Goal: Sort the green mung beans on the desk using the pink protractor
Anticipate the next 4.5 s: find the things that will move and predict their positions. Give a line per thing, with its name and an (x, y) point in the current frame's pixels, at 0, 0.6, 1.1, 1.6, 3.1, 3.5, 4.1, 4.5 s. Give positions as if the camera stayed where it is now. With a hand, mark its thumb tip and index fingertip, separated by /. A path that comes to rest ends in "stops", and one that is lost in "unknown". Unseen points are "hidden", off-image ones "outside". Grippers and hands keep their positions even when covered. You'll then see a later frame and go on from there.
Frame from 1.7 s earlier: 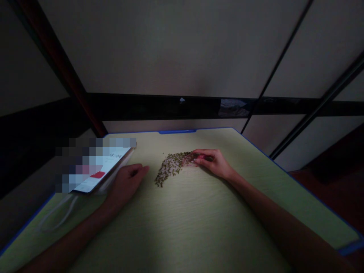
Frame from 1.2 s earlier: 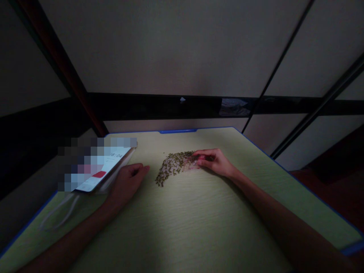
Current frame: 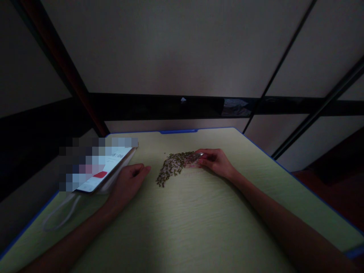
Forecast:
pink protractor: (195, 161) (195, 162) (194, 163) (192, 165) (189, 192) (198, 211) (207, 159) (211, 174)
right hand: (198, 162)/(193, 154) (197, 162)/(192, 155) (195, 162)/(191, 155) (194, 165)/(189, 158) (192, 191)/(184, 187) (199, 208)/(191, 206) (209, 159)/(206, 154) (211, 175)/(212, 170)

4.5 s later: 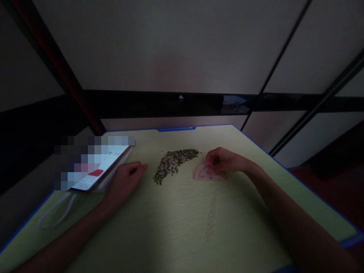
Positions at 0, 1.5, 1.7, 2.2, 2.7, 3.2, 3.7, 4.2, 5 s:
pink protractor: (208, 171) (199, 238) (214, 252) (202, 189) (215, 209) (230, 248) (233, 261) (234, 260) (231, 253)
right hand: (208, 172)/(210, 167) (205, 228)/(186, 228) (219, 243)/(197, 245) (204, 190)/(192, 183) (219, 212)/(209, 197) (234, 251)/(218, 228) (238, 264)/(220, 237) (238, 265)/(221, 236) (238, 256)/(224, 233)

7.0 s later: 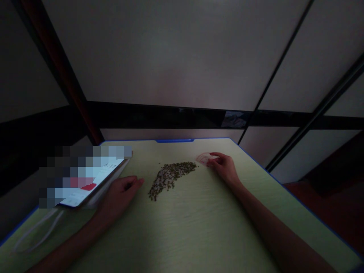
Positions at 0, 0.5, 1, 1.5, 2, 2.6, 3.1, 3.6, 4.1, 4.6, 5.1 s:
pink protractor: (206, 159) (202, 164) (199, 168) (186, 177) (174, 186) (164, 200) (176, 202) (192, 201) (207, 171) (207, 187) (208, 191)
pile of green mung beans mixed with rice: (168, 175) (168, 175) (169, 175) (169, 177) (168, 179) (169, 182) (167, 183) (167, 181) (167, 177) stops
right hand: (209, 160)/(208, 155) (207, 164)/(207, 162) (202, 170)/(204, 168) (190, 176)/(190, 173) (181, 183)/(178, 179) (169, 197)/(166, 193) (181, 199)/(177, 198) (198, 194)/(195, 194) (214, 174)/(214, 170) (208, 188)/(206, 184) (210, 192)/(207, 189)

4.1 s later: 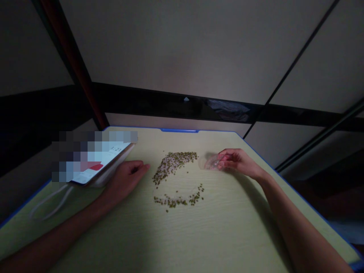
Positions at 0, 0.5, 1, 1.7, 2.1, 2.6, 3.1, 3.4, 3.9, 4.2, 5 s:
pink protractor: (210, 162) (210, 176) (211, 180) (211, 183) (211, 178) (209, 179) (208, 184) (207, 184) (207, 183) (205, 181) (207, 188)
right hand: (218, 164)/(218, 161) (211, 177)/(209, 174) (212, 181)/(210, 178) (215, 186)/(210, 182) (214, 181)/(211, 178) (212, 181)/(208, 179) (212, 185)/(207, 182) (211, 186)/(207, 183) (209, 185)/(206, 183) (207, 183)/(204, 183) (211, 189)/(205, 186)

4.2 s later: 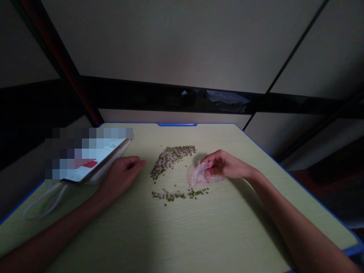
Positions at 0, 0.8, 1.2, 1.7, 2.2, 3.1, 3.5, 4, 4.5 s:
pink protractor: (204, 174) (205, 181) (205, 183) (204, 188) (204, 189) (208, 177) (206, 177) stops
right hand: (206, 176)/(202, 176) (209, 182)/(203, 179) (211, 184)/(204, 181) (210, 186)/(204, 184) (208, 189)/(204, 185) (210, 180)/(207, 177) (208, 179)/(204, 177) stops

